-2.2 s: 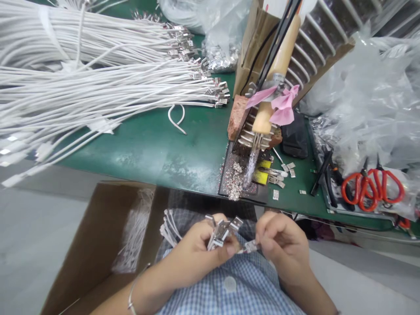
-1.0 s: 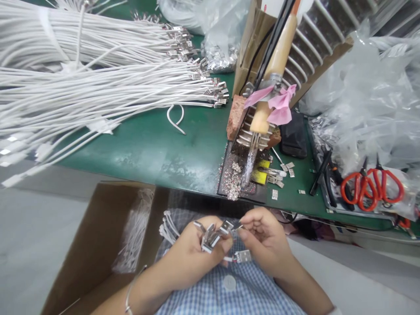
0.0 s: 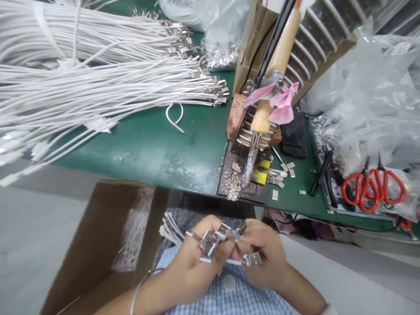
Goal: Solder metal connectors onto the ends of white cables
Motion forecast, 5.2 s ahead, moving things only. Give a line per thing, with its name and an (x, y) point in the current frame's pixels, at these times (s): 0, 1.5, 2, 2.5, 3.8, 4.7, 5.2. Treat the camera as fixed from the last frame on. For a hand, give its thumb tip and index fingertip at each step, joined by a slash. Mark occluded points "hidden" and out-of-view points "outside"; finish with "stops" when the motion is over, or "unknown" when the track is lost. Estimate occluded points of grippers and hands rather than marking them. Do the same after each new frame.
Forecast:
bunch of white cables with metal connectors: (211, 242) (204, 236) (197, 230) (209, 231) (202, 243) (196, 243) (189, 236)
red-handled scissors: (362, 187) (362, 187) (361, 182) (331, 230) (242, 253) (238, 254) (230, 257)
left hand: (234, 242)/(230, 250) (227, 240)/(225, 247) (228, 232)/(224, 241) (229, 233)/(226, 241) (219, 236)/(219, 244) (218, 236)/(216, 246) (221, 237)/(212, 252)
right hand: (236, 246)/(237, 254) (248, 239)/(245, 233) (365, 183)/(370, 183) (298, 239)/(298, 222) (245, 253)/(238, 243) (233, 259)/(234, 249) (223, 259)/(228, 259)

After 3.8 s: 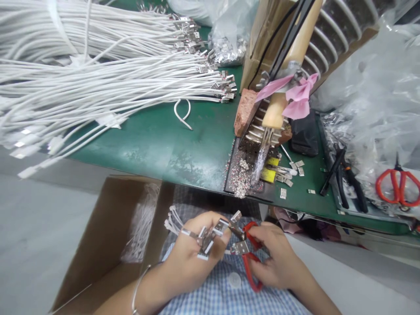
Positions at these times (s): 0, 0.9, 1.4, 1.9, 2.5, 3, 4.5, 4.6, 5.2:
bunch of white cables with metal connectors: (210, 238) (204, 238) (198, 231) (196, 237) (198, 245) (209, 268) (199, 237) (199, 238) (206, 243)
red-handled scissors: (249, 249) (246, 251) (238, 253) (243, 249) (250, 245) (254, 248) (248, 244) (251, 243) (255, 242)
left hand: (226, 232)/(226, 240) (226, 232)/(223, 241) (230, 233)/(220, 247) (225, 230)/(227, 236) (223, 229)/(226, 238) (221, 245)/(230, 229) (230, 233)/(231, 241) (229, 232)/(232, 242) (238, 238)/(232, 253)
right hand: (252, 250)/(245, 240) (239, 255)/(241, 245) (229, 254)/(235, 255) unknown

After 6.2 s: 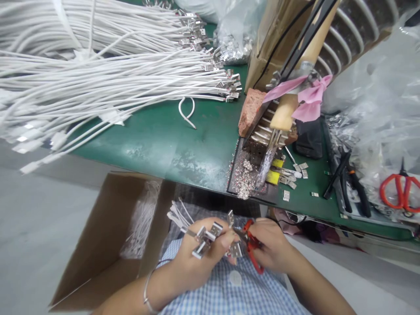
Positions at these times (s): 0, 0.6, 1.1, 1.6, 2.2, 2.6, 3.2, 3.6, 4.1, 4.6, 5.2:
bunch of white cables with metal connectors: (205, 240) (211, 242) (210, 240) (205, 237) (206, 243) (208, 245) (208, 247) (210, 250) (209, 251) (205, 245) (204, 248)
red-handled scissors: (251, 244) (256, 243) (249, 246) (246, 250) (254, 245) (255, 243) (255, 242) (256, 245) (258, 248) (250, 261) (256, 249)
left hand: (241, 233)/(236, 248) (241, 239)/(232, 254) (237, 239)/(228, 246) (236, 231)/(232, 243) (235, 236)/(232, 250) (240, 241)/(233, 255) (239, 241)/(233, 256) (240, 243)/(234, 259) (236, 246)/(230, 261) (234, 243)/(236, 246) (229, 239)/(229, 244)
right hand: (247, 240)/(252, 251) (254, 239)/(253, 246) (242, 246)/(247, 253) (235, 249)/(244, 258) (251, 240)/(251, 248) (251, 239)/(251, 246) (253, 238)/(253, 248) (252, 239)/(252, 248) (253, 243)/(254, 252) (232, 263)/(242, 269) (252, 242)/(258, 254)

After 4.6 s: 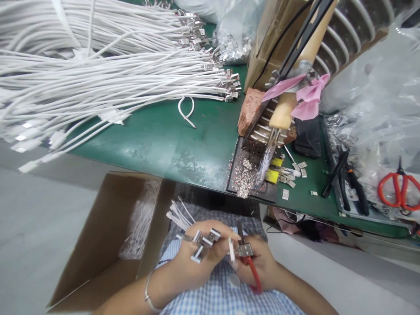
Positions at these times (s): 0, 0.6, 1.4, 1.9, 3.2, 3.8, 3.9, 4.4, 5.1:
bunch of white cables with metal connectors: (204, 243) (204, 246) (200, 260) (203, 258) (207, 238) (217, 238) (219, 246) (217, 242) (212, 236)
red-handled scissors: (249, 259) (256, 245) (252, 251) (252, 250) hidden (371, 180) stops
left hand: (233, 241)/(235, 244) (228, 238)/(229, 243) (227, 245)/(234, 239) (227, 245)/(232, 238) (235, 235)/(229, 242) (239, 240)/(233, 247) (239, 242)/(235, 247) (239, 247)/(235, 254) (233, 233)/(236, 234)
right hand: (231, 261)/(241, 267) (251, 241)/(257, 252) (251, 246)/(253, 256) (249, 245)/(250, 254) unknown

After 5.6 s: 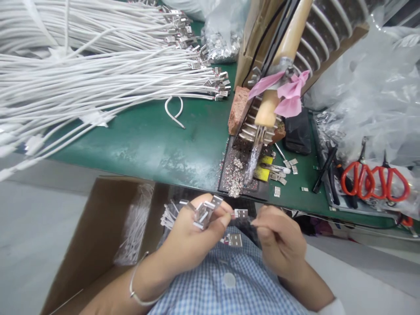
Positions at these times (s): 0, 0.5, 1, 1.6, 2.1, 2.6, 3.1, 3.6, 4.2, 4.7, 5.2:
bunch of white cables with metal connectors: (207, 213) (212, 195) (211, 190) (210, 188) (210, 190) (212, 190) (210, 194) (214, 190) (212, 192) (213, 192) (215, 198)
left hand: (227, 215)/(225, 224) (233, 198)/(232, 205) (234, 192)/(233, 199) (235, 193)/(235, 199) (234, 194)/(235, 198) (235, 194)/(235, 200) (233, 196)/(234, 204) (237, 194)/(236, 201) (236, 195)/(233, 203) (236, 198)/(233, 205) (236, 199)/(232, 208)
right hand: (262, 227)/(252, 232) (252, 215)/(251, 216) (253, 209)/(252, 211) (252, 207)/(252, 207) (251, 208)/(251, 209) (252, 207)/(252, 208) (250, 209)/(249, 210) (250, 203)/(250, 207) (249, 202)/(248, 207) (247, 205)/(249, 212) (249, 204)/(249, 209)

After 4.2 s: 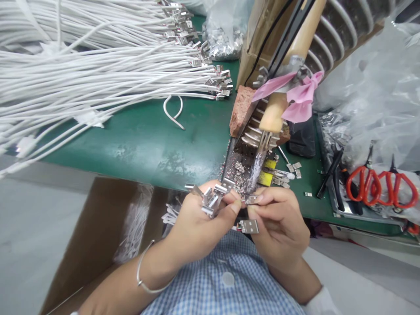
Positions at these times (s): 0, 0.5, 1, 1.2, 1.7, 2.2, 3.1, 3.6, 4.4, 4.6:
bunch of white cables with metal connectors: (213, 199) (214, 199) (216, 205) (216, 204) (216, 205) (215, 204) (214, 208) (214, 227) (214, 247) (208, 242)
left hand: (238, 202)/(235, 211) (238, 206)/(234, 213) (238, 206)/(234, 216) (238, 204)/(233, 213) (240, 205)/(233, 214) (239, 207)/(235, 215) (236, 209)/(231, 218) (239, 226)/(233, 237) (242, 247)/(234, 252) (237, 240)/(232, 248)
right hand: (252, 210)/(251, 217) (250, 214)/(252, 222) (251, 211)/(252, 218) (252, 210)/(251, 215) (253, 211)/(253, 217) (253, 212)/(253, 218) (250, 216)/(253, 227) (257, 242)/(262, 253) (256, 240)/(251, 237) (273, 235)/(263, 237)

